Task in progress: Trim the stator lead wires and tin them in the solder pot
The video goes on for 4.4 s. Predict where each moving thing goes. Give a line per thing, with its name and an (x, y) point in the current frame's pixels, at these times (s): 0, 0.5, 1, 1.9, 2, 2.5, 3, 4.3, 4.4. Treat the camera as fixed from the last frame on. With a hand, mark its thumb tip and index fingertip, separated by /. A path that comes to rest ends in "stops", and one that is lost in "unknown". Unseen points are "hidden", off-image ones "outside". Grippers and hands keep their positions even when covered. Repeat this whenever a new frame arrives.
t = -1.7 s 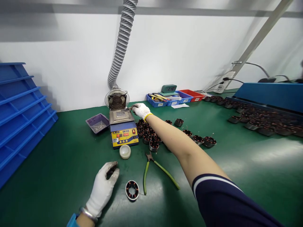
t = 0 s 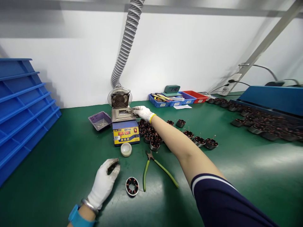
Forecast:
thin metal scraper: (129, 110) (129, 109) (129, 110) (129, 110) (128, 110) (130, 111) (129, 112) (118, 101) (117, 101)
right hand: (133, 112)/(130, 110) (130, 108)/(131, 108) (131, 110)/(131, 109) (131, 109)/(131, 109) (130, 109)/(131, 110) (131, 111)/(132, 112) (131, 110)/(131, 111) (117, 102)/(119, 103) (115, 102)/(117, 103)

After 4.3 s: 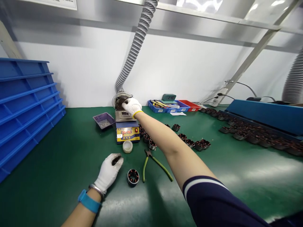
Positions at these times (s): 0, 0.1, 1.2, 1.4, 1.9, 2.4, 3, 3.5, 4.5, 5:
thin metal scraper: (123, 103) (122, 102) (127, 102) (124, 105) (132, 110) (133, 112) (134, 116) (133, 117) (134, 115) (135, 116)
right hand: (122, 104)/(123, 104) (121, 104)/(122, 105) (124, 105)/(125, 106) (123, 107)/(124, 105) (133, 106)/(133, 107) (135, 111)/(133, 109) (134, 114)/(135, 115) (133, 115)/(133, 116) (135, 114)/(136, 115) (138, 114)/(138, 115)

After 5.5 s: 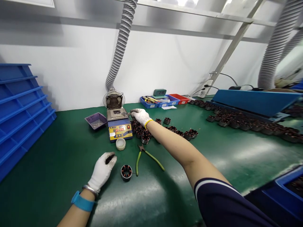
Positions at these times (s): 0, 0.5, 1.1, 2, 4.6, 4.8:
thin metal scraper: (128, 113) (114, 109) (101, 110) hidden hidden hidden
copper-wound stator with steel rim: (145, 139) (145, 139) (146, 139) (146, 139) (125, 183) (122, 174)
left hand: (116, 156)/(115, 154) (116, 156)/(116, 154) (116, 156)/(116, 154) (117, 157)/(115, 155) (111, 166)/(122, 174) (118, 169)/(120, 169)
right hand: (130, 111)/(131, 113) (116, 108)/(114, 107) (104, 110)/(103, 107) (149, 140)/(142, 130) (118, 172)/(118, 172) (124, 161)/(124, 163)

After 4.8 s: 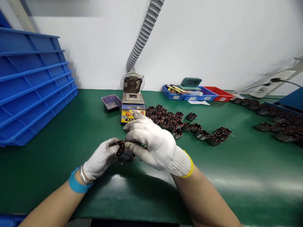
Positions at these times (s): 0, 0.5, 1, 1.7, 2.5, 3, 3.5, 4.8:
copper-wound stator with steel rim: (125, 152) (130, 153) (134, 152) (142, 132) (138, 129) (139, 131) (138, 127) (137, 87)
left hand: (122, 147)/(125, 148) (128, 159)/(123, 138) (126, 151)/(123, 155) (118, 132)/(117, 132) (119, 133)/(119, 133) (120, 134)/(119, 130) (123, 137)/(119, 127) (132, 132)/(128, 121)
right hand: (129, 141)/(128, 142) (133, 157)/(127, 143) (139, 155)/(136, 142) (140, 137)/(142, 127) (137, 134)/(137, 123) (139, 134)/(136, 127) (138, 128)/(136, 124) (137, 93)/(135, 91)

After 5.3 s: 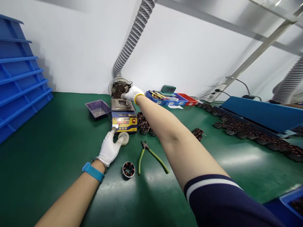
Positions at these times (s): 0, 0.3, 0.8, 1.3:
copper-wound stator with steel rim: (131, 110) (135, 125) (141, 152) (136, 156)
left hand: (121, 136)/(116, 128) (121, 135)/(116, 129) (116, 132)/(112, 128) (112, 132)/(108, 130)

